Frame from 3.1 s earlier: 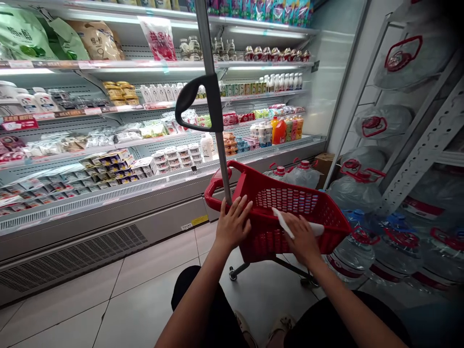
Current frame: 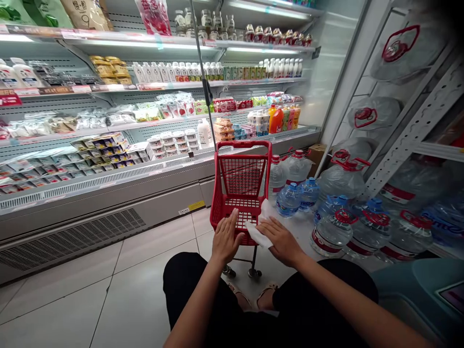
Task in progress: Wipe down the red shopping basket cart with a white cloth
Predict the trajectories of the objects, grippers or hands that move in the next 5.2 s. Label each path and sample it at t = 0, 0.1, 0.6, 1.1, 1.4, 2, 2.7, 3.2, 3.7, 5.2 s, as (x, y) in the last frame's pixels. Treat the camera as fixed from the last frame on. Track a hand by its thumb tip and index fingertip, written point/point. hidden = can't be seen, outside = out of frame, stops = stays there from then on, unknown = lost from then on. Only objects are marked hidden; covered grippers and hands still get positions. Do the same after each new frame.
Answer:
red shopping basket cart: (241, 196) (240, 196) (246, 196) (261, 197) (263, 197) (262, 197) (257, 197) (255, 198) (253, 195) (247, 184)
white cloth: (262, 224) (251, 229) (266, 201) (296, 189) (274, 208) (291, 201) (278, 203) (305, 176) (268, 197) (275, 214)
left hand: (244, 232)/(238, 211) (229, 224)/(223, 207) (243, 232)/(237, 212) (224, 219)/(221, 206) (264, 224)/(257, 205) (260, 224)/(255, 204) (260, 227)/(254, 205) (264, 228)/(258, 204) (237, 216)/(234, 199) (260, 223)/(257, 202)
right hand: (265, 240)/(254, 228) (254, 247)/(241, 232) (265, 211)/(256, 201) (294, 200)/(285, 185) (272, 220)/(263, 203) (283, 212)/(276, 195) (277, 215)/(269, 197) (304, 187)/(298, 173) (267, 207)/(257, 196) (272, 229)/(259, 211)

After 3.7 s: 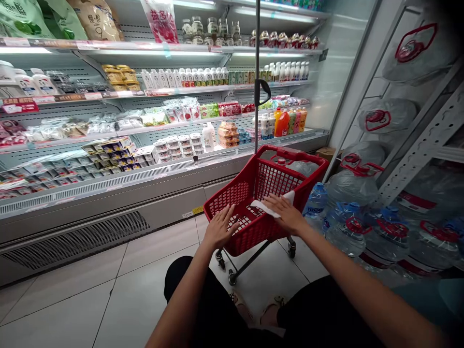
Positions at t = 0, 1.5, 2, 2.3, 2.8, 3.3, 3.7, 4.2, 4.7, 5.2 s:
red shopping basket cart: (257, 201) (252, 190) (257, 198) (257, 197) (261, 200) (263, 204) (265, 201) (262, 204) (262, 202) (254, 194)
white cloth: (273, 204) (281, 223) (305, 218) (298, 226) (310, 211) (279, 209) (288, 208) (298, 207) (269, 209) (298, 214)
left hand: (241, 223)/(238, 205) (265, 232)/(262, 209) (265, 223)/(266, 204) (276, 237)/(278, 210) (249, 208)/(249, 193) (242, 209)/(247, 193) (256, 216)/(259, 195) (243, 213)/(249, 194) (241, 217)/(247, 195) (261, 224)/(263, 202)
right hand: (272, 214)/(262, 203) (278, 238)/(264, 219) (306, 229)/(297, 213) (286, 233)/(280, 211) (304, 222)/(298, 204) (272, 219)/(264, 202) unknown

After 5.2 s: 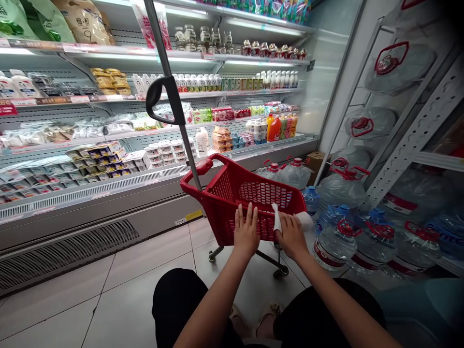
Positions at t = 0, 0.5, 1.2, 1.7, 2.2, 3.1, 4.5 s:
red shopping basket cart: (248, 201) (244, 202) (241, 203) (239, 205) (242, 206) (253, 210) (258, 207)
white cloth: (291, 220) (274, 238) (269, 236) (257, 224) (246, 234) (284, 209) (307, 190)
left hand: (255, 232)/(257, 208) (252, 220)/(244, 205) (240, 221)/(236, 203) (228, 229)/(223, 212) (244, 239)/(233, 216) (222, 228)/(216, 213) (252, 232)/(251, 213)
right hand: (278, 228)/(278, 209) (275, 252)/(266, 229) (272, 253)/(258, 233) (265, 235)/(249, 225) (252, 248)/(234, 233) (293, 215)/(281, 200) (316, 203)/(308, 184)

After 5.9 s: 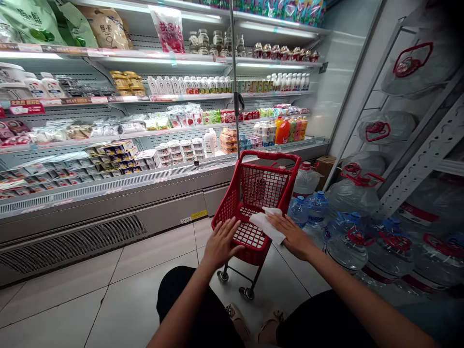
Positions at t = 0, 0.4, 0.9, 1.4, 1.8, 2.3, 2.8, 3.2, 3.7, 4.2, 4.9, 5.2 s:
red shopping basket cart: (254, 207) (259, 200) (259, 198) (260, 201) (261, 203) (262, 206) (264, 213) (263, 209) (260, 211) (262, 210) stops
white cloth: (268, 223) (277, 215) (282, 236) (297, 228) (295, 237) (305, 226) (283, 222) (251, 208) (282, 216) (260, 217) (277, 217) (274, 218)
left hand: (244, 248)/(241, 222) (245, 230)/(245, 213) (263, 242)/(261, 222) (261, 224)/(261, 209) (277, 236)/(276, 216) (259, 220)/(259, 207) (238, 218)/(243, 203) (257, 232)/(262, 211) (246, 223)/(246, 203) (249, 223)/(250, 201) (255, 220)/(256, 203) (255, 223)/(258, 204)
right hand: (277, 232)/(267, 218) (283, 224)/(274, 210) (273, 247)/(265, 225) (297, 235)/(288, 218) (286, 244)/(279, 223) (297, 231)/(297, 213) (278, 228)/(273, 208) (232, 223)/(227, 205) (282, 224)/(271, 209) (252, 225)/(245, 207) (268, 224)/(263, 207) (267, 225)/(259, 210)

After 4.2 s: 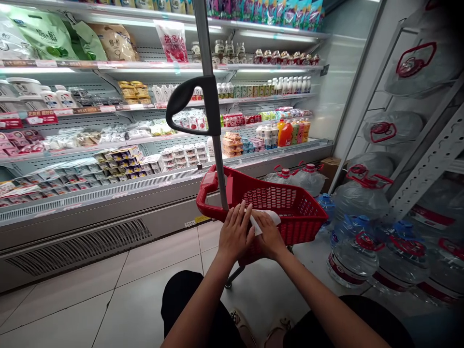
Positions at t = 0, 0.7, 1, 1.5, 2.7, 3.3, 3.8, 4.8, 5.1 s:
red shopping basket cart: (265, 213) (264, 209) (267, 210) (263, 206) (258, 211) (256, 215) (257, 216) (281, 216) (289, 214)
white cloth: (264, 219) (281, 220) (278, 220) (300, 230) (300, 245) (275, 259) (266, 240) (309, 216) (267, 227)
left hand: (253, 226)/(253, 204) (259, 223)/(259, 206) (259, 226)/(261, 207) (262, 222)/(261, 205) (252, 222)/(250, 210) (241, 231)/(239, 216) (245, 239)/(240, 219) (253, 233)/(250, 216) (259, 232)/(256, 217)
right hand: (255, 228)/(248, 210) (271, 227)/(266, 210) (270, 227)/(262, 213) (289, 235)/(283, 215) (301, 254)/(291, 242) (279, 270)/(263, 256) (272, 246)/(261, 235) (310, 226)/(300, 209) (270, 241)/(259, 223)

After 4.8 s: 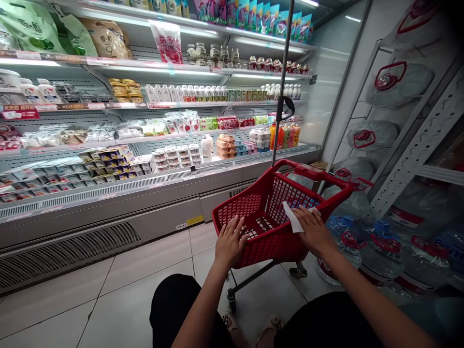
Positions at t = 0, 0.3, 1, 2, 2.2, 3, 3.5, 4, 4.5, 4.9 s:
red shopping basket cart: (272, 217) (279, 215) (280, 216) (255, 216) (246, 217) (247, 220) (252, 218) (253, 216) (259, 214) (259, 204)
white cloth: (298, 217) (258, 228) (318, 217) (313, 216) (284, 222) (281, 222) (285, 215) (296, 211) (270, 220) (255, 214)
left hand: (245, 234)/(243, 217) (251, 233)/(248, 218) (248, 226)/(239, 213) (260, 228)/(256, 212) (279, 230)/(275, 213) (276, 239)/(270, 213) (255, 234)/(250, 214) (256, 231)/(251, 212) (239, 235)/(237, 218) (237, 237)/(231, 222)
right hand: (299, 227)/(290, 210) (262, 242)/(251, 224) (314, 226)/(306, 211) (313, 226)/(302, 207) (293, 232)/(278, 214) (284, 234)/(271, 216) (278, 230)/(268, 211) (294, 219)/(283, 204) (271, 230)/(260, 216) (256, 230)/(247, 215)

